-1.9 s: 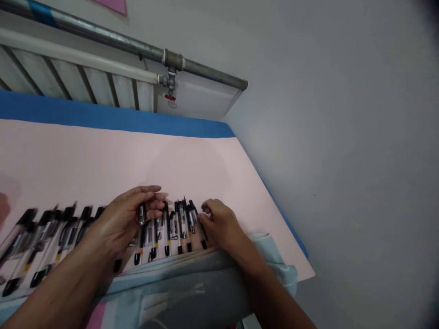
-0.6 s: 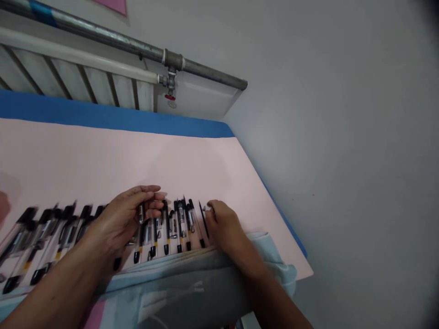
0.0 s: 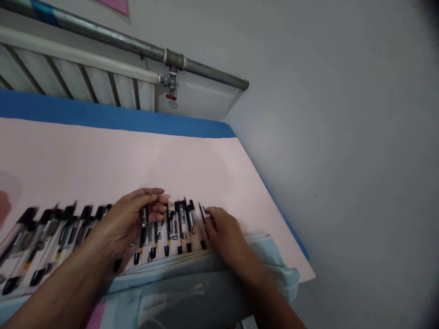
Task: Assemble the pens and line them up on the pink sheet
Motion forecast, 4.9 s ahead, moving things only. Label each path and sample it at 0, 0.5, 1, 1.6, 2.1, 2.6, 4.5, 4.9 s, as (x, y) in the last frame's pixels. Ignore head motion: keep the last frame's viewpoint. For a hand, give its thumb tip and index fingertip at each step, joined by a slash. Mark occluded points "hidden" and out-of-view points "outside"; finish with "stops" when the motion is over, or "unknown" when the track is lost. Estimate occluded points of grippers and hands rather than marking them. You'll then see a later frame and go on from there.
clear pen cap with black clip: (144, 217) (144, 216) (145, 215) (144, 215) (144, 215) (154, 218) (204, 219) (204, 219)
small silver pen tip: (205, 210) (202, 198) hidden hidden hidden hidden (209, 235) (209, 235)
left hand: (158, 198)/(163, 191) (158, 199)/(163, 191) (158, 198)/(163, 190) (159, 199)/(162, 191) (157, 199)/(162, 191) (164, 199)/(171, 192) outside outside
right hand: (211, 218)/(204, 213) (210, 205)/(204, 198) (216, 219)/(214, 223) (210, 231)/(208, 236) (215, 239)/(207, 232) (210, 233)/(202, 234) unknown

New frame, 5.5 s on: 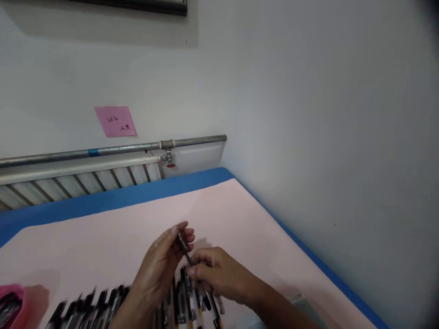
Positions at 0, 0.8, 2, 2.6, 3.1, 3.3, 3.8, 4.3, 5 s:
clear pen barrel with black grip: (189, 259) (182, 265) (179, 274) (179, 275) (180, 279) (182, 277) (183, 276) (192, 291) (221, 278)
clear pen cap with black clip: (182, 242) hidden (155, 270) (152, 270) (148, 267) (144, 257) (156, 274) (144, 262) (164, 276)
black ink refill: hidden hidden hidden hidden hidden hidden (171, 247) (166, 255) (185, 279)
small silver pen tip: hidden (174, 247) (169, 250) (165, 249) (160, 247) hidden hidden hidden hidden
left hand: (180, 230)/(187, 227) (173, 244)/(180, 243) (168, 242)/(172, 245) (165, 242)/(168, 244) (159, 239)/(159, 243) (149, 237)/(148, 240) (169, 247)/(177, 248) (152, 238)/(152, 239) (178, 250)/(177, 255)
right hand: (192, 269)/(192, 277) (186, 276)/(183, 285) (181, 288)/(183, 287) (179, 284)/(184, 286) (179, 288)/(186, 285) (180, 285)/(187, 284) (182, 278)/(186, 283) (194, 294)/(196, 297) (224, 282)/(220, 277)

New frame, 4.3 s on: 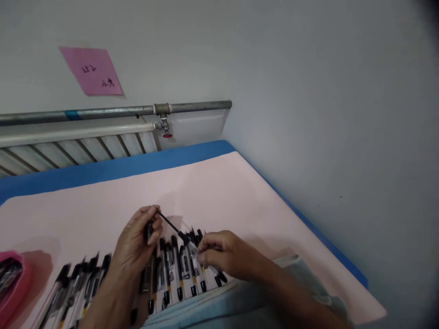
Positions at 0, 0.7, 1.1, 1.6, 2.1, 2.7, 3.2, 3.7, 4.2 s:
clear pen barrel with black grip: (200, 257) (225, 243) (219, 247) stops
clear pen cap with black clip: (148, 231) (170, 243) (173, 243) (187, 249) (188, 251) (197, 267) (189, 259) (198, 247) (224, 238)
black ink refill: (171, 225) (191, 246) (191, 244) (223, 236) (220, 247) stops
small silver pen tip: hidden hidden hidden hidden (196, 236) hidden hidden hidden (232, 266)
left hand: (155, 208)/(154, 210) (183, 220)/(182, 224) (187, 221)/(185, 227) (201, 230)/(202, 228) (198, 240)/(202, 228) (210, 253)/(214, 234) (202, 245)/(204, 228) (206, 233)/(204, 219) (190, 222)/(190, 215)
right hand: (202, 259)/(204, 261) (227, 246)/(223, 241) (226, 244)/(220, 244) (224, 245)/(219, 241) (226, 236)/(221, 236) (221, 247)/(216, 248) (237, 268)/(231, 269) (201, 258)/(199, 251) (228, 243)/(225, 237)

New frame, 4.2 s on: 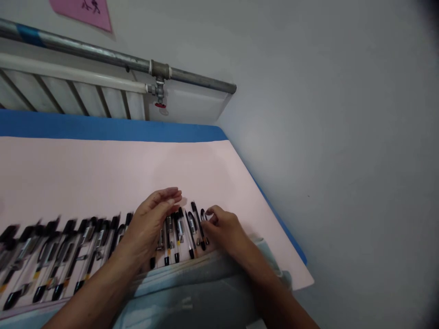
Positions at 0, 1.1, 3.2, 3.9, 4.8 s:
clear pen barrel with black grip: hidden hidden outside (178, 208) (183, 210)
clear pen cap with black clip: hidden hidden outside (216, 185) hidden
small silver pen tip: hidden hidden hidden (183, 178) (170, 183)
left hand: (175, 197)/(176, 190) (168, 195)/(168, 189) outside (184, 193)/(189, 194) (169, 186)/(177, 180)
right hand: (208, 221)/(205, 216) (197, 202)/(192, 202) (208, 210)/(205, 211) (213, 182)/(212, 188) (190, 218)/(184, 228)

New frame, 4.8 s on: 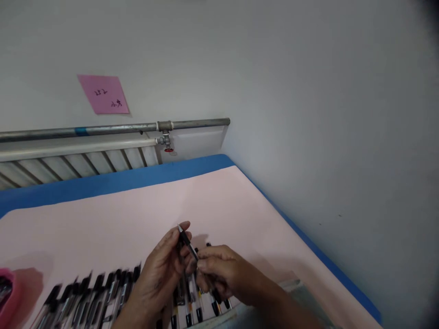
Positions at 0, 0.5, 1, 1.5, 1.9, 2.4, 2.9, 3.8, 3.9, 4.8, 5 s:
clear pen barrel with black grip: (194, 255) (193, 258) (193, 258) (194, 251) (193, 250) (195, 252) (197, 250) (227, 259) (226, 260) (227, 265) (227, 265)
clear pen cap with black clip: hidden hidden (173, 253) (171, 248) (171, 247) (152, 236) (157, 246) (164, 254) (165, 253) (189, 270) (188, 269)
black ink refill: hidden hidden hidden hidden hidden (167, 227) (172, 226) (185, 251) (185, 251) (235, 249) (230, 253)
small silver pen tip: (179, 228) (176, 229) (174, 229) (171, 227) (170, 226) hidden hidden hidden hidden hidden hidden
left hand: (179, 230)/(186, 222) (178, 231)/(182, 229) (176, 230)/(178, 227) (172, 228)/(175, 224) (171, 228)/(175, 223) (149, 224)/(150, 224) (164, 227)/(168, 223) (176, 233)/(177, 234) (177, 232)/(176, 234) (201, 255)/(202, 244) (198, 260)/(202, 244)
right hand: (201, 264)/(197, 276) (195, 269)/(202, 272) (195, 270)/(200, 268) (196, 255)/(196, 259) (198, 252)/(196, 258) (198, 255)/(201, 261) (200, 251)/(203, 262) (236, 265)/(233, 267) (236, 266)/(233, 268) (237, 257)/(232, 253) (236, 260)/(230, 258)

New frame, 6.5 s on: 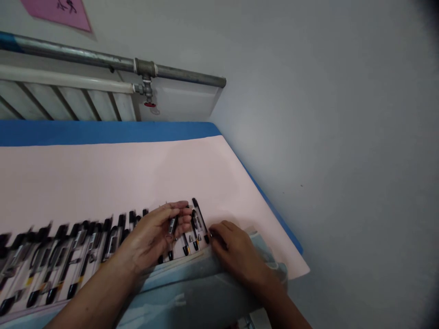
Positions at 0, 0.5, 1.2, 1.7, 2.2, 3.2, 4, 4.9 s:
clear pen cap with black clip: (173, 226) (180, 224) (208, 218) (202, 215) (202, 215) hidden hidden hidden
clear pen barrel with black grip: hidden hidden hidden hidden hidden (158, 197) (165, 202) (159, 216)
clear pen cap with black clip: hidden hidden hidden hidden hidden (191, 185) (141, 199) hidden
left hand: (181, 211)/(187, 202) (181, 204)/(191, 200) (161, 191)/(174, 191) outside unknown
right hand: (215, 237)/(208, 233) (181, 233)/(177, 223) (210, 213)/(207, 216) unknown

